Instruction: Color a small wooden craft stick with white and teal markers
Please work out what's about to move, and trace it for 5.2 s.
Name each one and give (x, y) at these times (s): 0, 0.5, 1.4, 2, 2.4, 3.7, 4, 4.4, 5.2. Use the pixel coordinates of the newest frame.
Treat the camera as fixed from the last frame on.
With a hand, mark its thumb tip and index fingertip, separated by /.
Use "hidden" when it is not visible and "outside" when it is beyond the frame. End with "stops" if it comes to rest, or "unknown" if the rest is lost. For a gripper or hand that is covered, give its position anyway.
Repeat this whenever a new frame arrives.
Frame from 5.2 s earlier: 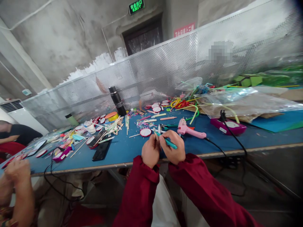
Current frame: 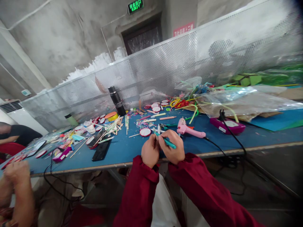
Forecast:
right hand: (160, 136)/(161, 140) (160, 136)/(162, 140) (161, 135)/(159, 134) (161, 135)/(159, 134) (161, 134)/(159, 134) (162, 133)/(162, 133) (160, 136)/(160, 136) stops

